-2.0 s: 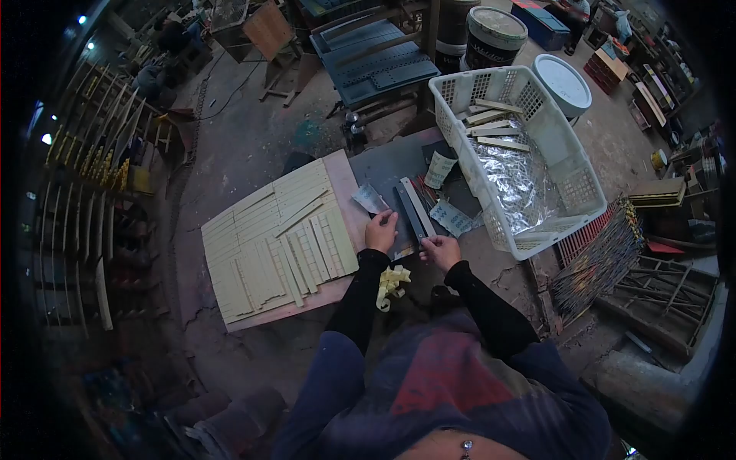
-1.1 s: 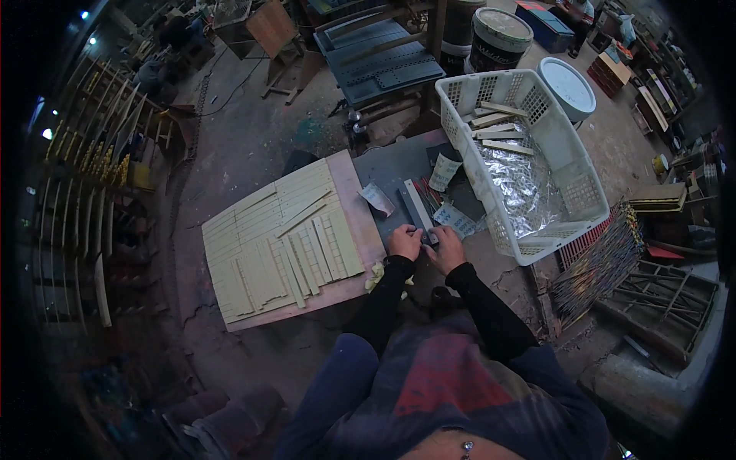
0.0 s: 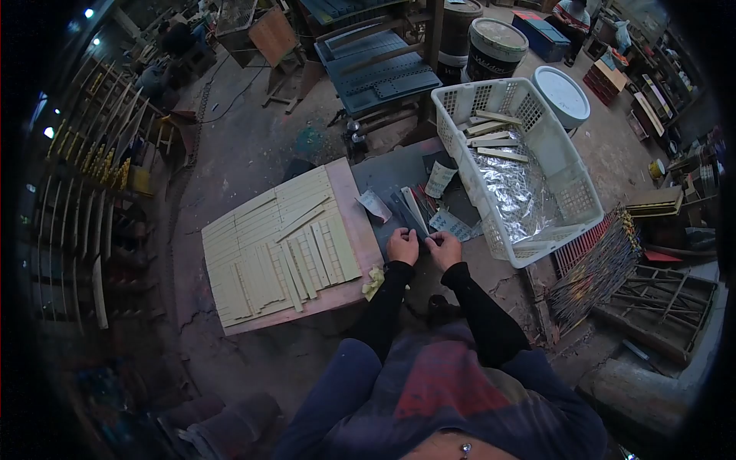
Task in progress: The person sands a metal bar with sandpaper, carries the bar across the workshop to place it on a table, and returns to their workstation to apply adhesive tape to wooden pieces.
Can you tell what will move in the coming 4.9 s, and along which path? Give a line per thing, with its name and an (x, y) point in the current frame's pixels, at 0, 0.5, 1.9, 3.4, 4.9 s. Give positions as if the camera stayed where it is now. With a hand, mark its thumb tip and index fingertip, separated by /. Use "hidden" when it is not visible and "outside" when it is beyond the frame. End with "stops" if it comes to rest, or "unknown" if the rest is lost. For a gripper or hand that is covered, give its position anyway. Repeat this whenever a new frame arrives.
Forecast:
left hand: (413, 230)/(406, 232) (414, 234)/(404, 236) (403, 239)/(392, 240) (407, 238)/(400, 237) (403, 232)/(402, 237)
right hand: (428, 239)/(432, 238) (421, 250)/(427, 242) (431, 254)/(430, 244) (429, 239)/(428, 231) (429, 242)/(435, 237)

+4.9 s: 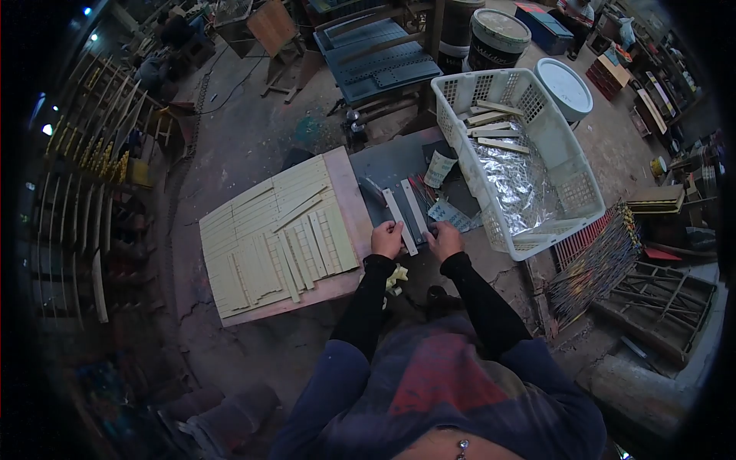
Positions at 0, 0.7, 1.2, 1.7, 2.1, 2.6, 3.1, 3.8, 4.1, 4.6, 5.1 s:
bundle of dark and light grey flat bars: (406, 215) (410, 212) (422, 209) (424, 210) (421, 211) (416, 211) (413, 212) (411, 213) (409, 213) (411, 211) (411, 202)
left hand: (401, 222)/(400, 227) (405, 221)/(402, 219) (415, 215)/(411, 211) (421, 221)/(413, 207) (427, 243)/(425, 223) (424, 245)/(418, 225) (415, 249)/(396, 219) (410, 232)/(394, 222) (407, 229)/(396, 225) (415, 225)/(406, 222) (416, 223)/(404, 218)

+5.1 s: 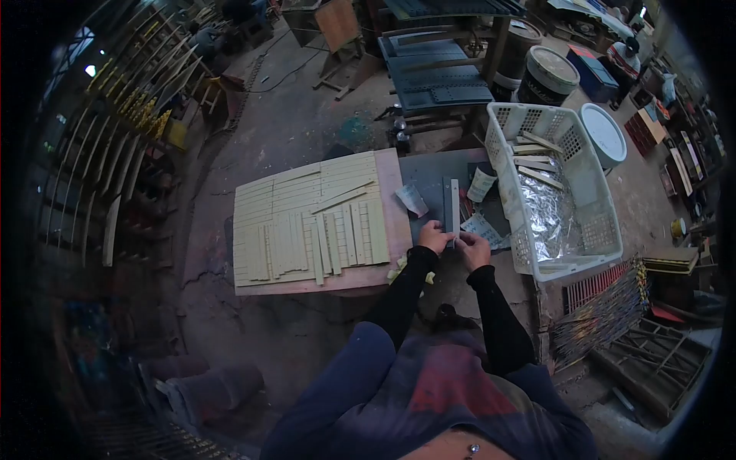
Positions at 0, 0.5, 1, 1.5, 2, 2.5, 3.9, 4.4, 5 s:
bundle of dark and light grey flat bars: (451, 212) (433, 231) (491, 370) (611, 376) (662, 308) (693, 197) (625, 46) (594, 17) outside
left hand: (451, 232)/(440, 226) (435, 260)/(434, 254) (463, 389)/(473, 383) (600, 382)/(595, 389) (664, 312)/(659, 319) (695, 198)/(693, 206) (624, 43)/(627, 50) (594, 15)/(596, 19) outside
right hand: (458, 241)/(460, 234) (440, 268)/(446, 254) (517, 354)/(520, 323) (630, 367)/(631, 353) (675, 303)/(672, 286) (699, 194)/(693, 184) (627, 45)/(622, 40) (598, 20)/(594, 18) (574, 12)/(573, 14)

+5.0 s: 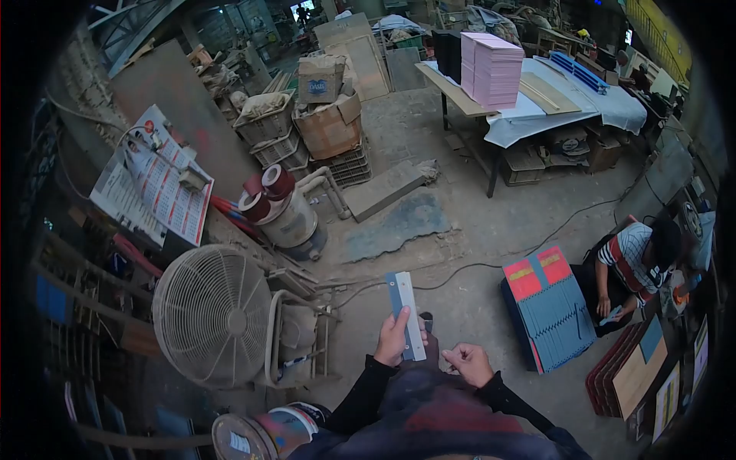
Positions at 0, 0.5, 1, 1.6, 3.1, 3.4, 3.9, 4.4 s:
bundle of dark and light grey flat bars: (406, 315) (492, 201) (550, 134) (577, 100) (635, 87) (635, 83) (639, 88) (640, 88)
left hand: (405, 308)/(416, 318) (494, 215)/(494, 228) (545, 154)/(547, 161) (577, 110)/(578, 114) (631, 91)/(637, 97) stops
right hand: (445, 358)/(447, 350) (498, 197)/(503, 190) (551, 135)/(552, 135) (587, 117)/(586, 120) (639, 91)/(639, 92) (637, 87)/(637, 87) (638, 88)/(637, 88) (642, 90)/(640, 90)

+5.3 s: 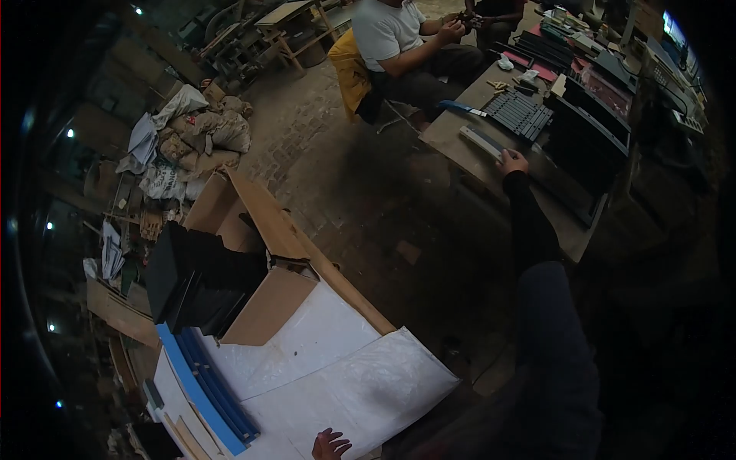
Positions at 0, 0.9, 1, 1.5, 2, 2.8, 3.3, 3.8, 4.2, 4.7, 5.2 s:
bundle of dark and light grey flat bars: (485, 143) (481, 163) (481, 163) hidden hidden hidden hidden hidden hidden hidden hidden
left hand: (322, 436)/(330, 430) outside outside outside outside outside outside outside outside outside outside
right hand: (503, 149)/(505, 148) (502, 252)/(500, 257) (478, 314)/(468, 319) (302, 438)/(304, 442) outside outside outside outside outside outside outside

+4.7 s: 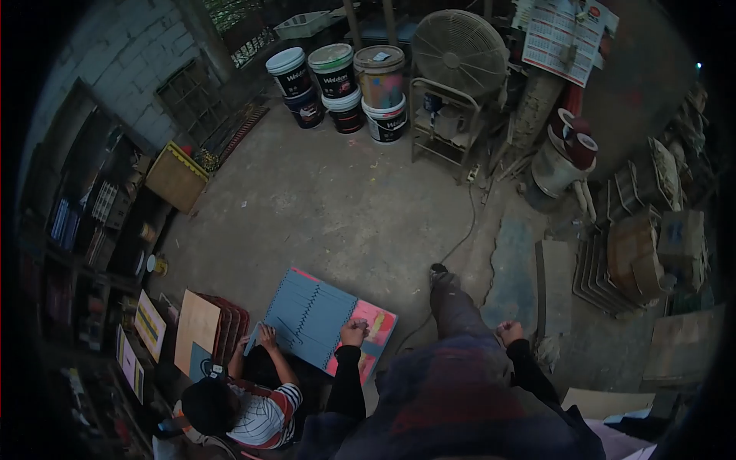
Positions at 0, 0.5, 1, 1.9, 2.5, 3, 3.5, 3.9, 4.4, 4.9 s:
left hand: (363, 323)/(365, 322) (369, 235)/(370, 235) (352, 261)/(354, 265) (247, 175)/(248, 181) (218, 132)/(219, 137) (220, 106)/(221, 106) (236, 56)/(237, 58) (237, 7)/(237, 7) (257, 1)/(257, 0) (263, 2)/(262, 1)
right hand: (500, 329)/(500, 329) (485, 186)/(485, 189) (378, 148)/(380, 151) (303, 131)/(307, 133) (264, 112)/(268, 112) (246, 77)/(250, 80) (252, 48)/(254, 50) (254, 23)/(255, 25) (262, 3)/(260, 3) outside

